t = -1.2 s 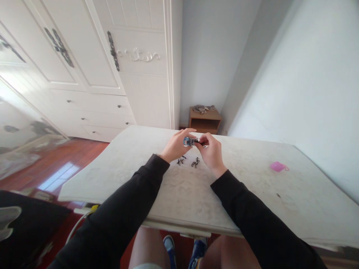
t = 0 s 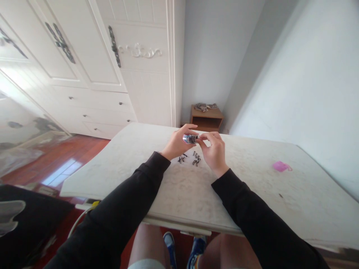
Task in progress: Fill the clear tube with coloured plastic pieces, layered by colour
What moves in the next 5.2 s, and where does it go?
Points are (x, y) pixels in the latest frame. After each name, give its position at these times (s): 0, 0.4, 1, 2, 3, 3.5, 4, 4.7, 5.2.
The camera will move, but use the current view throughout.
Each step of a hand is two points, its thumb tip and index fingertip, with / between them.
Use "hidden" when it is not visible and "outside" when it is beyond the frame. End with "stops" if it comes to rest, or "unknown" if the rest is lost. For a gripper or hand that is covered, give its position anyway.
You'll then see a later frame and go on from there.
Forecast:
bunch of black plastic pieces: (196, 156) (196, 156) (196, 156) (196, 156) (194, 156) (201, 145) (200, 143) hidden hidden
left hand: (197, 144)/(197, 128) (194, 145)/(197, 128) (196, 142)/(193, 125) (193, 139)/(189, 123) (193, 140)/(190, 124) (192, 141)/(192, 126) (194, 146)/(199, 131) (196, 144)/(197, 129) (200, 147)/(206, 134)
right hand: (198, 138)/(198, 140) (192, 147)/(192, 142) (203, 137)/(200, 139) (197, 163)/(196, 154) (198, 159)/(192, 153) (201, 147)/(201, 146) (199, 141)/(200, 143) (196, 144)/(192, 143) (193, 145)/(191, 147)

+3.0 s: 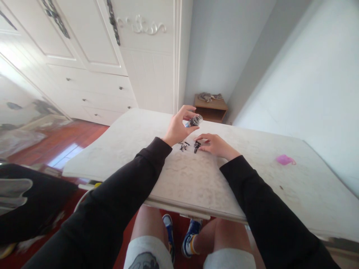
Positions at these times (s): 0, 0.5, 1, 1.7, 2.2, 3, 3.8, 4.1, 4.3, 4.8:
clear plastic tube: (194, 121) (192, 123) (195, 130) (193, 127) (195, 133) (193, 121) (195, 130) (194, 129) (192, 120) (186, 113)
bunch of black plastic pieces: (197, 144) (206, 134) (205, 130) hidden hidden hidden hidden hidden hidden hidden
bunch of black plastic pieces: (195, 150) (195, 150) (195, 150) (195, 150) (195, 150) (197, 150) (206, 129) (204, 129) hidden hidden
left hand: (197, 128)/(195, 110) (195, 129)/(197, 113) (198, 135)/(204, 119) (199, 132)/(203, 116) (204, 135)/(212, 122) (197, 127)/(193, 112) (199, 135)/(203, 121) (200, 134)/(202, 118) (197, 125)/(193, 109) (191, 116)/(183, 103)
right hand: (200, 148)/(195, 142) (205, 136)/(205, 135) (203, 130)/(204, 131) (200, 132)/(196, 131) (197, 133)/(194, 135) (198, 151)/(194, 151) (204, 129)/(203, 132) (205, 127)/(202, 130) (203, 131)/(201, 133) (179, 148)/(178, 138)

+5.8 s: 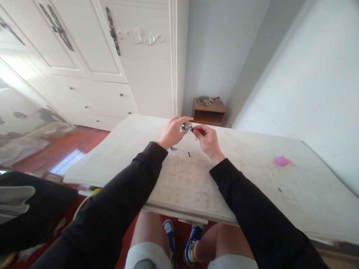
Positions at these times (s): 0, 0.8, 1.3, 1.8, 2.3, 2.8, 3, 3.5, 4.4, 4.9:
clear plastic tube: (186, 128) (188, 130) (188, 130) (187, 129) (186, 128) (186, 127) (180, 120) (176, 117) (183, 123) (187, 129)
few black plastic pieces: (173, 149) (173, 149) (173, 149) (173, 149) (173, 149) (173, 149) (173, 149) (173, 150) (199, 127) (195, 128)
left hand: (185, 131)/(193, 120) (191, 134)/(196, 120) (191, 133)/(196, 119) (191, 133)/(195, 118) (190, 132)/(194, 119) (193, 130)/(191, 116) (185, 123)/(180, 109) (180, 119)/(174, 105) (184, 127)/(186, 112) (192, 133)/(194, 116)
right hand: (193, 131)/(191, 131) (197, 131)/(194, 128) (198, 132)/(193, 132) (195, 132)/(190, 132) (190, 133)/(188, 132) (195, 130)/(194, 127) (191, 143)/(190, 142) (179, 151)/(177, 152) (199, 127)/(197, 129) (195, 128)/(195, 131)

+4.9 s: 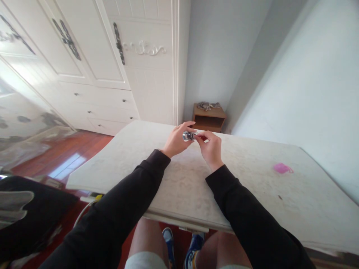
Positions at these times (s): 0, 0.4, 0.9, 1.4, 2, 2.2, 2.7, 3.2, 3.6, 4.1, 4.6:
clear plastic tube: (188, 136) (187, 137) (188, 137) (197, 144) (216, 149) (217, 154) (215, 156) (217, 161) (214, 158) stops
pink lid with loop: (281, 168) (281, 168) (281, 168) (281, 168) (274, 156) (246, 156) (241, 158) (240, 163) (241, 161) (237, 163) (235, 158)
left hand: (193, 140)/(194, 124) (194, 140)/(195, 127) (196, 139)/(193, 124) (200, 141)/(194, 125) (212, 159)/(214, 148) (211, 161)/(215, 149) (211, 163)/(214, 150) (212, 166)/(216, 155) (212, 162)/(212, 153) (212, 164)/(214, 154) (211, 161)/(211, 151)
right hand: (195, 135)/(195, 138) (190, 139)/(188, 141) (198, 134)/(194, 137) (237, 150)/(237, 148) (266, 156)/(266, 151) (245, 151)/(243, 147) (236, 157)/(233, 152) (234, 157)/(231, 158) (235, 160)/(231, 154) (241, 156)/(230, 165) (239, 163)/(233, 149)

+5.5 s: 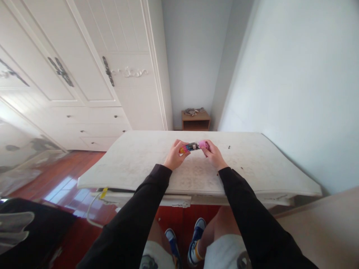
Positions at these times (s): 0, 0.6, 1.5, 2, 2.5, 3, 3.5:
clear plastic tube: (190, 148) (192, 151) (184, 141) (189, 139) stops
pink lid with loop: (204, 145) (204, 144) (184, 133) (190, 130) stops
left hand: (189, 152)/(189, 145) (193, 157)/(192, 149) (191, 144)/(186, 140) (193, 145)/(190, 136) (196, 148)/(189, 137) (195, 149)/(180, 129) (193, 148)/(179, 129)
right hand: (201, 146)/(201, 146) (202, 145)/(200, 142) (198, 152)/(198, 146) (198, 153)/(197, 148) (198, 154)/(197, 150) (198, 151)/(199, 139) (199, 149)/(203, 134)

